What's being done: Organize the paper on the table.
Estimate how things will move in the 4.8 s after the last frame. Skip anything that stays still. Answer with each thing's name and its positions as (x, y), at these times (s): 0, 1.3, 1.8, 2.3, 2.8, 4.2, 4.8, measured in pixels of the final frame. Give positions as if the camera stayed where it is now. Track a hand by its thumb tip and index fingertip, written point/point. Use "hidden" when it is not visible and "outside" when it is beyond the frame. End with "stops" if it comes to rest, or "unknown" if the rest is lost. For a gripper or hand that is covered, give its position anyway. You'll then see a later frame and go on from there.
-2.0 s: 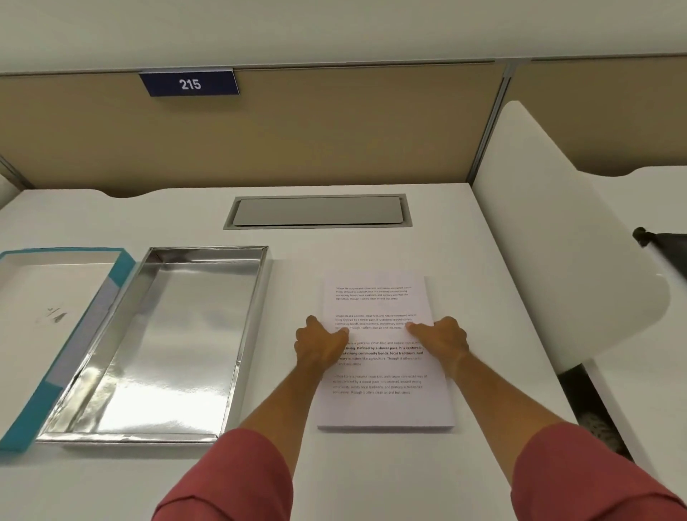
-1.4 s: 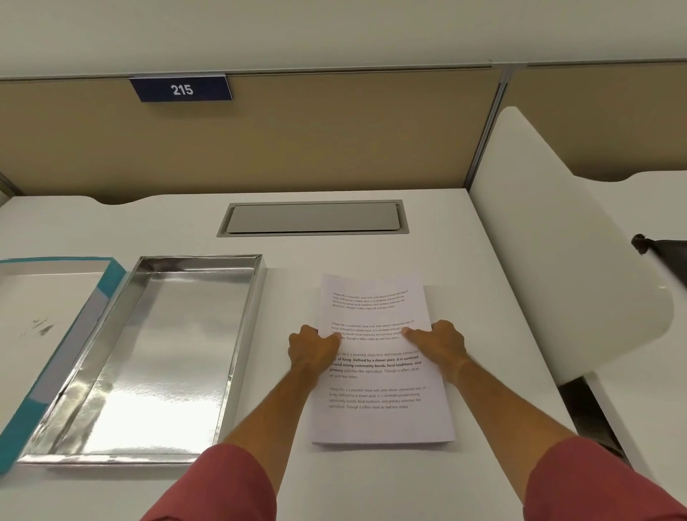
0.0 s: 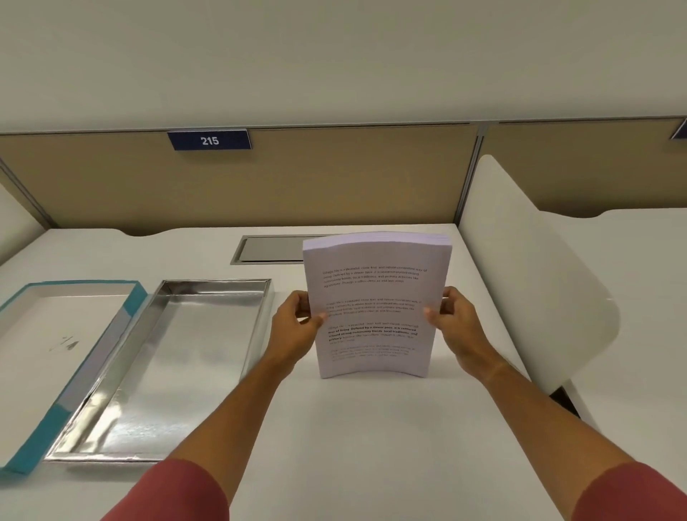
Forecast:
stack of printed paper: (375, 308) (374, 326) (375, 310) (371, 310) (362, 306) (377, 306) (377, 307)
left hand: (324, 307)/(319, 300) (302, 244)/(315, 277) (311, 225)/(321, 249) (342, 288)/(331, 267) (328, 273)/(322, 266) (339, 273)/(323, 255) (320, 303)/(316, 293)
right hand: (426, 304)/(426, 296) (422, 239)/(426, 278) (439, 215)/(436, 256) (445, 202)/(438, 244) (427, 236)/(411, 248) (406, 278)/(410, 263) (419, 310)/(418, 289)

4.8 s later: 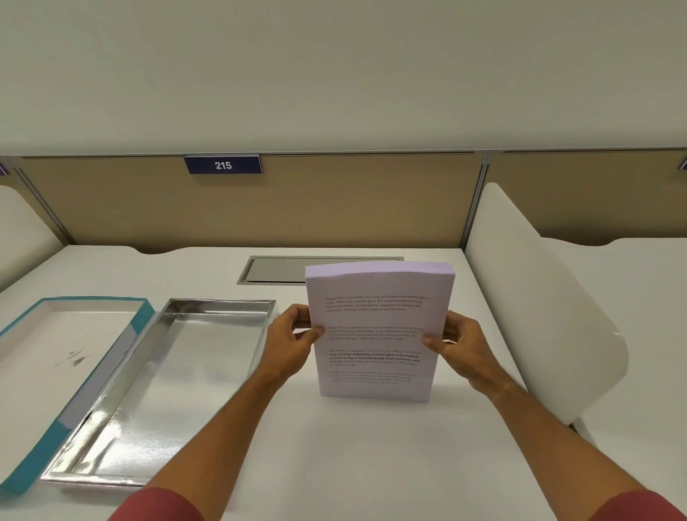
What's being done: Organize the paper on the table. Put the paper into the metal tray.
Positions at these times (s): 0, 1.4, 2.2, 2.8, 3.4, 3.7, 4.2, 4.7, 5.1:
stack of printed paper: (378, 333) (318, 341) (198, 374) (195, 383) (197, 388) (191, 388) (193, 386) (194, 388) (184, 386)
left hand: (322, 327)/(318, 317) (243, 333)/(245, 327) (141, 353)/(137, 356) (151, 359)/(139, 363) (158, 380)/(147, 354) (139, 448)/(139, 376) (129, 460)/(133, 387) (129, 465)/(133, 391) (135, 367)/(153, 378)
right hand: (420, 338)/(420, 316) (365, 324)/(360, 320) (232, 365)/(231, 365) (228, 369)/(225, 368) (215, 381)/(225, 376) (167, 454)/(221, 387) (189, 466)/(211, 394) (189, 467)/(213, 395) (178, 388)/(210, 384)

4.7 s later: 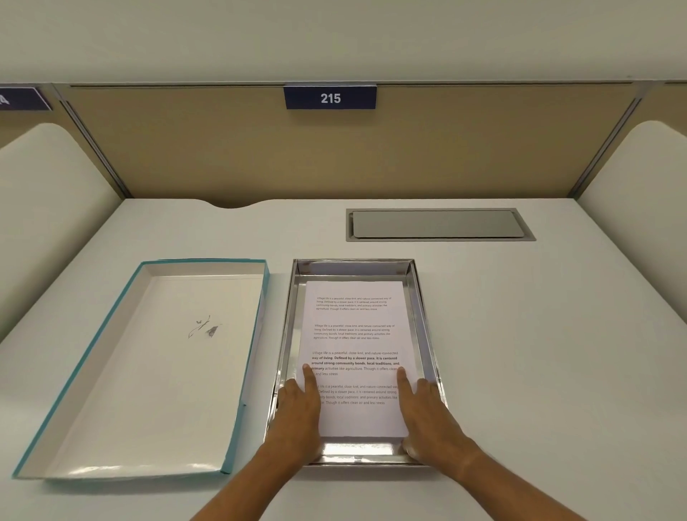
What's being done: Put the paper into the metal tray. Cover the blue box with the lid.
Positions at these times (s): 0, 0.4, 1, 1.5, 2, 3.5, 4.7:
teal and white box lid: (165, 357) (165, 357) (165, 357) (165, 357) (165, 357) (242, 201) (364, 329)
left hand: (327, 438)/(308, 362) (335, 340)/(325, 348) (280, 317)/(304, 345) (338, 354)/(303, 322) (296, 361)/(254, 316) (107, 217)/(121, 212) (287, 339)/(276, 338)
right hand: (400, 438)/(401, 364) (379, 359)/(391, 352) (419, 316)/(399, 334) (367, 346)/(388, 317) (308, 359)/(337, 302) (328, 274)/(320, 280) (439, 343)/(441, 346)

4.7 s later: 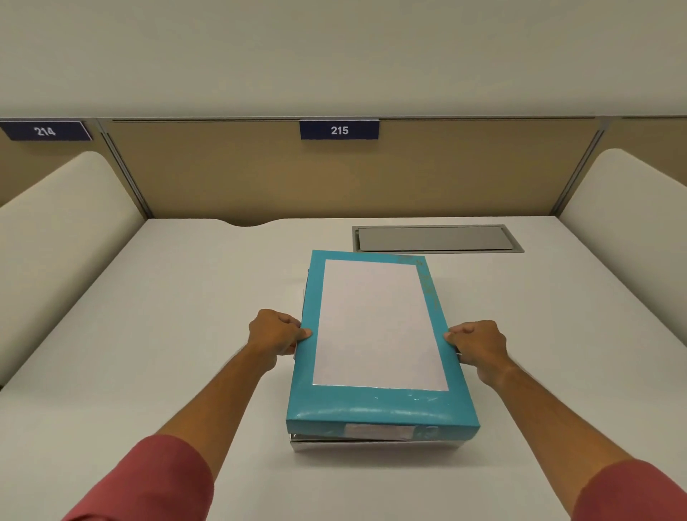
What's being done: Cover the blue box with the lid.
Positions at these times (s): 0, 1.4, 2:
teal and white box lid: (376, 328) (372, 342) (371, 342)
left hand: (310, 332)/(300, 332) (337, 390)/(319, 321) (339, 399)/(323, 324)
right hand: (443, 334)/(446, 338) (388, 385)/(395, 320) (386, 394)/(391, 323)

